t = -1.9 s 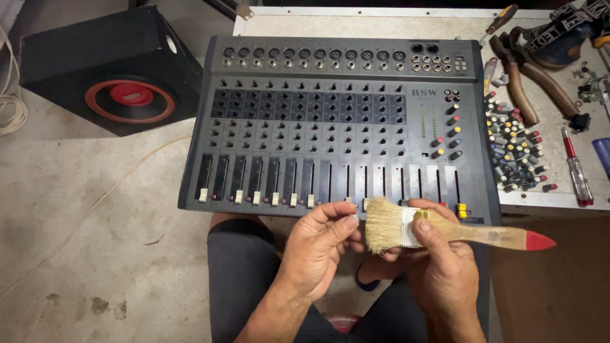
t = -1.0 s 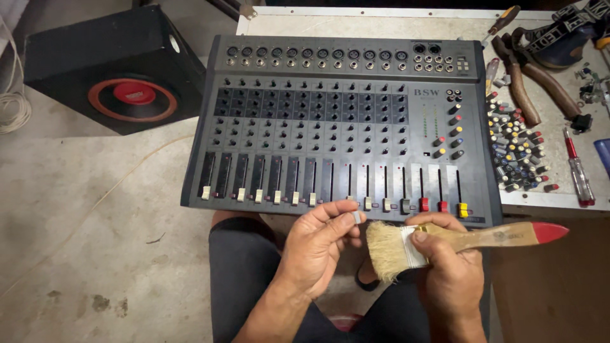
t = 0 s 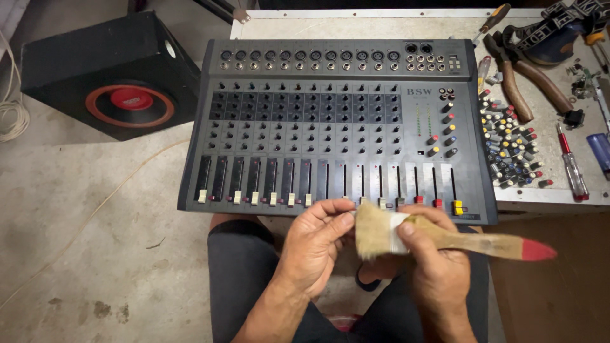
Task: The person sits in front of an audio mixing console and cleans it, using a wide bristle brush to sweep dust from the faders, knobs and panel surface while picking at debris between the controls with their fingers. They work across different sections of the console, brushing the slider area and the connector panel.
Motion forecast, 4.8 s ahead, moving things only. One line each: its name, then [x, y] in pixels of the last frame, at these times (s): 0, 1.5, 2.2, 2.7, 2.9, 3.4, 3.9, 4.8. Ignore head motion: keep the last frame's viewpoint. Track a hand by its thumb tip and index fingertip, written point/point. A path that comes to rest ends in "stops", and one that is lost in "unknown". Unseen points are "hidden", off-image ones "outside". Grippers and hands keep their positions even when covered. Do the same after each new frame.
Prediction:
right hand: [407, 228]/[405, 214] [419, 221]/[414, 200] [404, 235]/[399, 224] [416, 229]/[409, 216] [415, 225]/[409, 212] [403, 235]/[396, 225] [407, 232]/[401, 222] [413, 223]/[398, 218]

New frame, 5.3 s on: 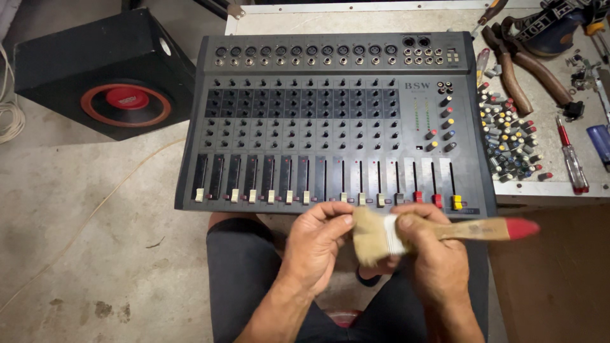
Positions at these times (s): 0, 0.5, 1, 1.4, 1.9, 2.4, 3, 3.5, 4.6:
wide wooden paintbrush with red tip: [432, 232] [444, 230] [436, 232] [449, 230] [448, 233] [445, 224] [428, 235] [438, 238] [438, 227]
left hand: [348, 217]/[349, 208] [333, 210]/[341, 204] [346, 219]/[347, 208] [345, 217]/[350, 210] [339, 213]/[346, 206] [343, 215]/[344, 207] [339, 209]/[342, 204] [338, 213]/[340, 208] [346, 216]/[349, 210]
right hand: [409, 219]/[398, 211] [426, 218]/[414, 210] [410, 219]/[405, 207] [424, 216]/[419, 204] [422, 221]/[416, 211] [428, 210]/[424, 192] [401, 225]/[397, 216] [408, 226]/[403, 219] [420, 217]/[414, 200]

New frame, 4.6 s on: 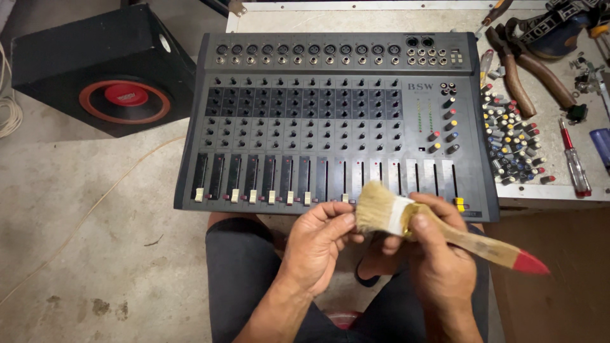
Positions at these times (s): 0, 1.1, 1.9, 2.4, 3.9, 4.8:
wide wooden paintbrush with red tip: [438, 229] [441, 235] [429, 241] [436, 238] [433, 240] [440, 232]
left hand: [346, 217]/[349, 211] [337, 212]/[340, 204] [340, 213]/[342, 208] [339, 212]/[345, 206] [340, 215]/[346, 208] [338, 209]/[339, 201]
right hand: [421, 219]/[415, 202] [421, 226]/[412, 214] [407, 229]/[398, 221] [415, 229]/[405, 223] [413, 225]/[406, 216] [428, 216]/[415, 201]

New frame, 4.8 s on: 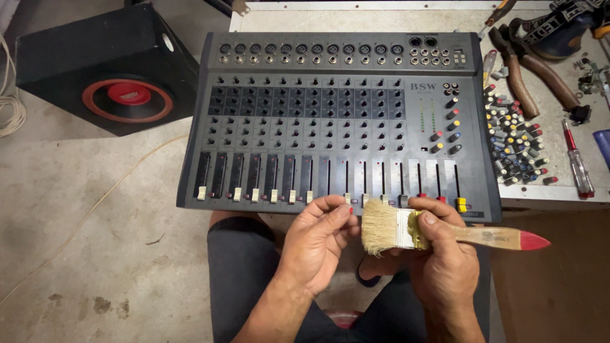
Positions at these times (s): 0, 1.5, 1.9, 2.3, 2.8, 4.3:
wide wooden paintbrush with red tip: [442, 232] [458, 232] [472, 268] [478, 294] [473, 298] [456, 301]
small grey knob cap with red top: [350, 210] [363, 213] [364, 226] [366, 243] [363, 256] hidden
left hand: [340, 209]/[341, 201] [352, 219]/[358, 210] [368, 240]/[376, 229] [360, 245]/[365, 235] [353, 262]/[362, 253] [349, 258]/[364, 259]
right hand: [429, 216]/[417, 201] [440, 227]/[438, 194] [448, 263]/[448, 225] [447, 285]/[442, 251] [437, 295]/[432, 261] [422, 288]/[416, 270]

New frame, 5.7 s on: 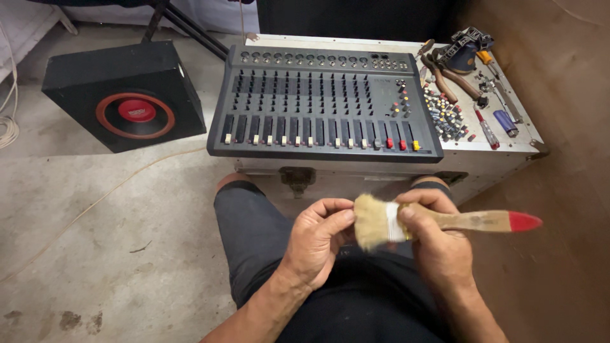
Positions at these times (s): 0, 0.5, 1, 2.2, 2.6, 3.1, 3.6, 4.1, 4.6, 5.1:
wide wooden paintbrush with red tip: [435, 221] [433, 221] [451, 211] [433, 205] [429, 212] [433, 206] [431, 206] [429, 197] [421, 207] [409, 219]
small grey knob cap with red top: hidden hidden [354, 209] [367, 225] [360, 218] [351, 210] [356, 215] [359, 214] [353, 209] [353, 210]
left hand: [348, 213]/[349, 207] [346, 215]/[351, 210] [346, 212]/[349, 205] [357, 224]/[361, 219] [345, 212]/[351, 207] [341, 209]/[344, 205] [347, 214]/[350, 210] [349, 216]/[350, 207] [345, 210]/[347, 207] [345, 211]/[346, 208]
right hand: [409, 210]/[403, 201] [408, 211]/[401, 203] [439, 193]/[429, 182] [425, 196]/[413, 176] [414, 206]/[404, 190] [436, 197]/[417, 187] [459, 188]/[424, 197] [424, 193]/[411, 192] [412, 199]/[406, 198] [399, 223]/[393, 211]

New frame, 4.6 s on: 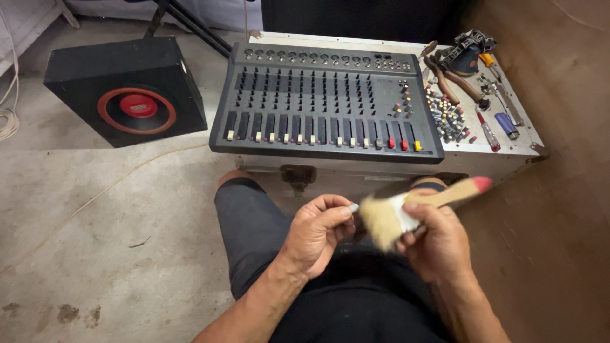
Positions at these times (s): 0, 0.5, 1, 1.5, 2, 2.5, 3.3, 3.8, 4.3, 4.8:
wide wooden paintbrush with red tip: [421, 208] [408, 219] [393, 229] [434, 202] [424, 206] [419, 214] [435, 203] [411, 222] [417, 217] [432, 210]
right hand: [412, 200]/[406, 198] [399, 223]/[393, 211] [379, 240]/[361, 209] [415, 196]/[414, 177] [409, 202]/[402, 189] [402, 210]/[395, 199] [422, 197]/[418, 182] [395, 219]/[387, 210] [400, 212]/[394, 203] [415, 204]/[410, 194]

